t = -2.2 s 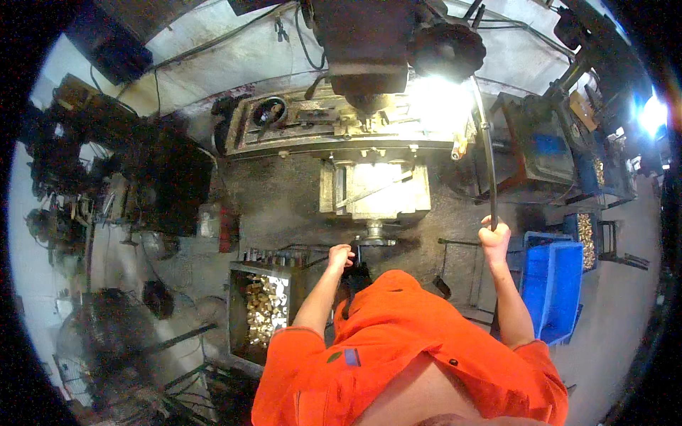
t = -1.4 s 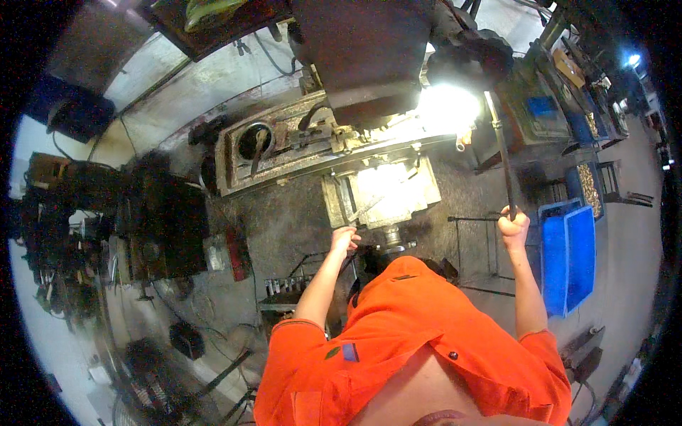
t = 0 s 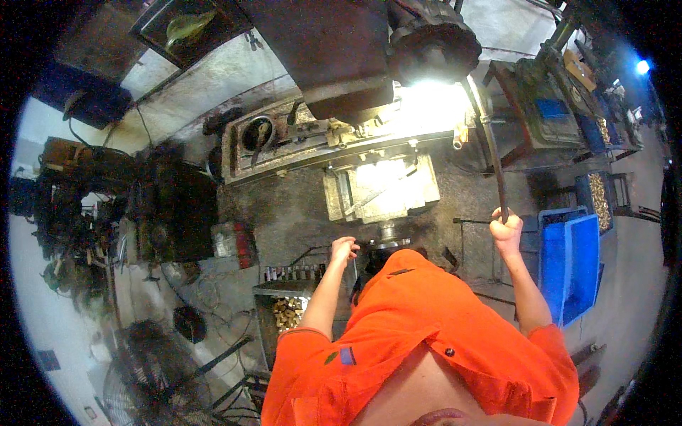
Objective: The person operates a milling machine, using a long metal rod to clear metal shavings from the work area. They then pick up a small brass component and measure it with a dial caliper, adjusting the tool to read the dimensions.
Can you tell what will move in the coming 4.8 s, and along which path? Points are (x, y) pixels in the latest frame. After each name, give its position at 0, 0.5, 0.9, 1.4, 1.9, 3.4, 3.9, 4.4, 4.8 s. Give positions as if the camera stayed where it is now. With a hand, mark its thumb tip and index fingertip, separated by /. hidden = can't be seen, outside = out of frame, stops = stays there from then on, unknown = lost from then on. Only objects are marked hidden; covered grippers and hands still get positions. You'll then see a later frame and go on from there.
long metal feed lever with black handle: (492, 144) (492, 144) (492, 143) (494, 141) (500, 145) (502, 145) (495, 142) (480, 133) (478, 128)
left hand: (352, 240)/(355, 238) (349, 241)/(352, 240) (351, 240)/(355, 239) (353, 240)/(356, 238) (355, 240)/(358, 239) (354, 238)/(357, 237) (340, 221)/(343, 218) (332, 204)/(336, 201) (351, 220)/(355, 217)

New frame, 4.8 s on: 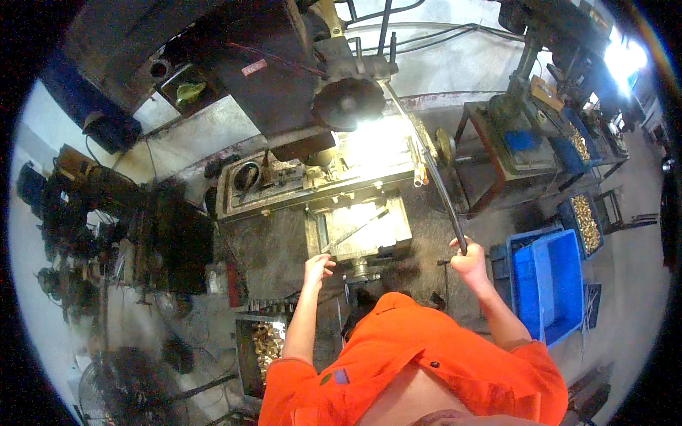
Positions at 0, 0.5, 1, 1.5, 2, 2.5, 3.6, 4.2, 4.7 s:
long metal feed lever with black handle: (434, 165) (491, 150) (462, 38) stops
left hand: (325, 258)/(329, 255) (335, 245)/(339, 244) (314, 256)/(318, 255) (292, 267)/(294, 264) (329, 324)/(330, 322) (325, 304)/(325, 301) (331, 313)/(330, 310) (327, 304)/(327, 302) (319, 305)/(320, 302)
right hand: (456, 258)/(454, 246) (562, 309)/(573, 262) (537, 155)/(525, 137) (411, 72)/(405, 72) (368, 44)/(366, 47) (371, 29)/(359, 29) outside outside (351, 4)/(351, 8)

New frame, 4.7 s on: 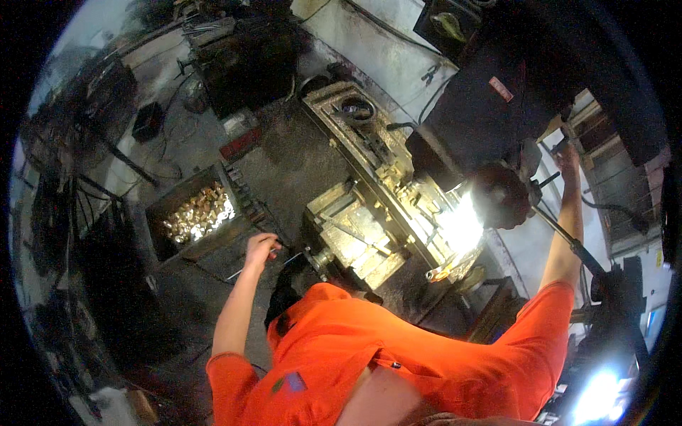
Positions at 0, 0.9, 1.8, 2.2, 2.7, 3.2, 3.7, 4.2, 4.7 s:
left hand: (273, 238)/(276, 236) (344, 184)/(352, 189) (340, 173)/(345, 176) (355, 190)/(362, 177) (342, 184)/(349, 178) (310, 199)/(315, 197) (309, 196)/(313, 195) (316, 202)/(321, 201) (305, 204)/(309, 202)
right hand: (566, 141)/(562, 143) (487, 370)/(484, 361) (427, 365)/(434, 350) (411, 346)/(415, 335) (396, 261)/(395, 256) (414, 261)/(415, 251) (404, 245)/(400, 240) (395, 256)/(410, 255) (414, 253)/(401, 245)

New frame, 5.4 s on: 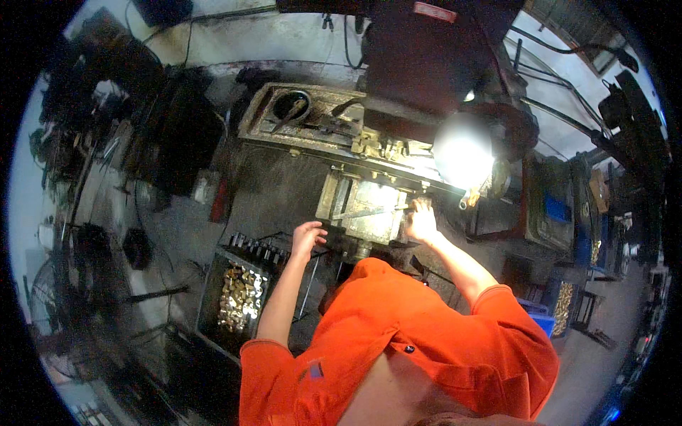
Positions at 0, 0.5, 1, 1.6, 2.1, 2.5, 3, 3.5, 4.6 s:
long flat metal file: (370, 212) (371, 216) (364, 225) (340, 227) (204, 363) (165, 382) hidden hidden hidden
left hand: (319, 229)/(321, 224) (310, 240)/(312, 234) (308, 258)/(312, 250) (320, 328)/(320, 320) (287, 393)/(284, 387) outside/(299, 422) outside outside (376, 406)/(376, 405)
right hand: (409, 223)/(412, 216) (413, 224)/(414, 216) (405, 211)/(397, 220) (371, 223)/(375, 227) (226, 354)/(238, 357) (169, 384)/(171, 386) (153, 394)/(154, 394) (150, 385)/(153, 387) outside

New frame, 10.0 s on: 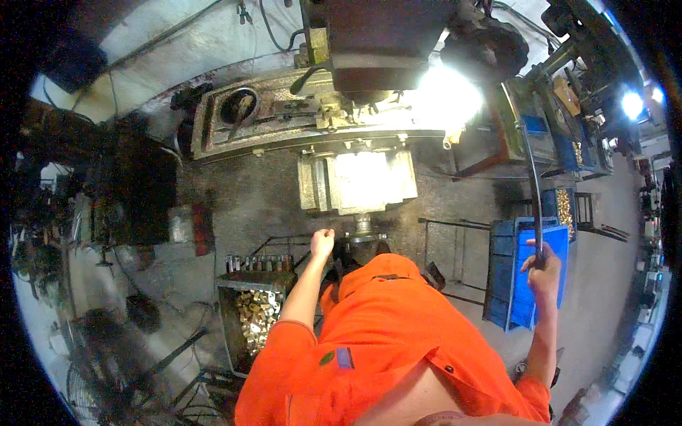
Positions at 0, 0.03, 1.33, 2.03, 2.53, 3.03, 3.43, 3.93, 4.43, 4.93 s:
long metal feed lever with black handle: (530, 165) (529, 164) (498, 168) (490, 164) (489, 163) (489, 161) (489, 161) (506, 167) (491, 162) (488, 163)
right hand: (533, 268)/(529, 244) (530, 265)/(526, 244) (491, 246)/(493, 243) (481, 236)/(486, 234) (480, 233)/(487, 232) (480, 230)/(485, 229) (480, 231)/(485, 230) (499, 249)/(502, 248) (482, 232)/(487, 230) (479, 229)/(484, 227)

